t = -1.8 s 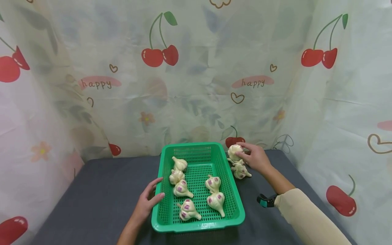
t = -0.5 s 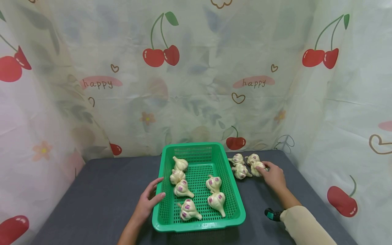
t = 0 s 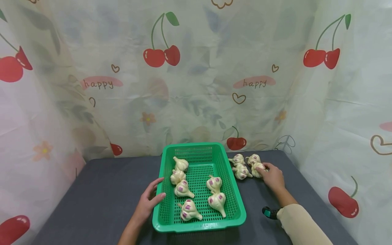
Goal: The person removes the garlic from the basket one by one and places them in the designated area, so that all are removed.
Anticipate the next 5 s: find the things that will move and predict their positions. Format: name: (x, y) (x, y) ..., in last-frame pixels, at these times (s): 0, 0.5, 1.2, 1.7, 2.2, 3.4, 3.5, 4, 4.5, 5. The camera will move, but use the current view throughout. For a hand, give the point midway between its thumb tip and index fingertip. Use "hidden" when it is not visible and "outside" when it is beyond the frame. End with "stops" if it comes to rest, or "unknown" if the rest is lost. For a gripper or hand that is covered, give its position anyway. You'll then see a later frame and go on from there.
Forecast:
white garlic bulb with purple marks: (181, 164) (181, 164) (181, 164) (181, 164) (181, 164) (181, 164) (181, 164) (181, 168) (184, 169) (187, 171)
right hand: (257, 164) (260, 163) (252, 149) (234, 141) (217, 140) (182, 155) (181, 155) (180, 158) (180, 168) (185, 169)

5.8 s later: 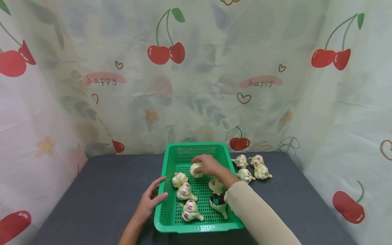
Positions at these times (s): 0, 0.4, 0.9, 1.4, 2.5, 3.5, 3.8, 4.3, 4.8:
white garlic bulb with purple marks: (197, 169) (202, 164) (191, 172) (196, 177) (200, 172) (220, 166) (227, 163) (241, 160) (259, 157)
right hand: (193, 165) (198, 160) (206, 155) (196, 165) (199, 168) (220, 162) (226, 159) (241, 157) (259, 154)

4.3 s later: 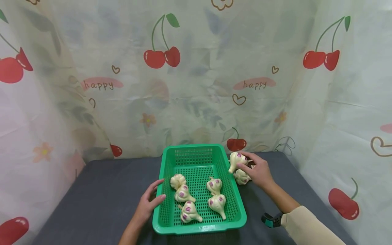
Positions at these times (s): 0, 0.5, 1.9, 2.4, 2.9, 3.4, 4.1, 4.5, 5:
white garlic bulb with purple marks: (237, 160) (255, 156) (280, 169) stops
right hand: (237, 157) (255, 154) (280, 165) (279, 165) (280, 157) (262, 146) (229, 144) (219, 148) (209, 153)

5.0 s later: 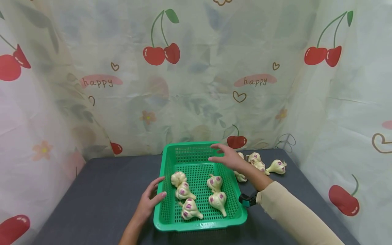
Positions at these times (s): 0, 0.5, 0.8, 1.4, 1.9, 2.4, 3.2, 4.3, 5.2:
white garlic bulb with purple marks: (215, 183) (215, 183) (215, 183) (215, 183) (212, 185) (211, 178) (213, 166) (238, 157) (254, 175)
right hand: (209, 151) (199, 164) (198, 169) (199, 178) (202, 182) (203, 175) (208, 162) (237, 151) (251, 170)

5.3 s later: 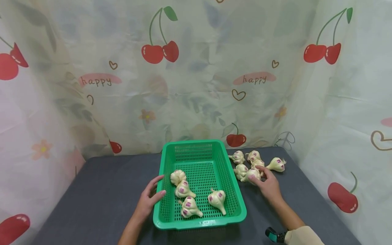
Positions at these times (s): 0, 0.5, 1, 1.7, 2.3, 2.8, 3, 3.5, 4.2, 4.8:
white garlic bulb with purple marks: (253, 176) (253, 182) stops
right hand: (251, 169) (251, 174) (252, 175) (254, 163) (239, 148) (222, 144) (214, 143) (198, 149) (184, 159) (181, 174)

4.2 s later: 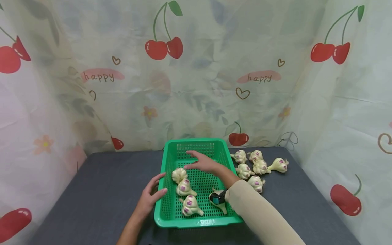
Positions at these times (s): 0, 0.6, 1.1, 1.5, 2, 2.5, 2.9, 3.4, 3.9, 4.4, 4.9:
white garlic bulb with purple marks: (184, 188) (184, 188) (184, 188) (184, 189) (183, 191) (185, 186) (187, 174) (197, 159) (207, 153) (223, 147) (243, 147)
right hand: (186, 158) (182, 172) (179, 180) (181, 183) (180, 189) (181, 185) (184, 171) (195, 158) (205, 149) (222, 143) (243, 143)

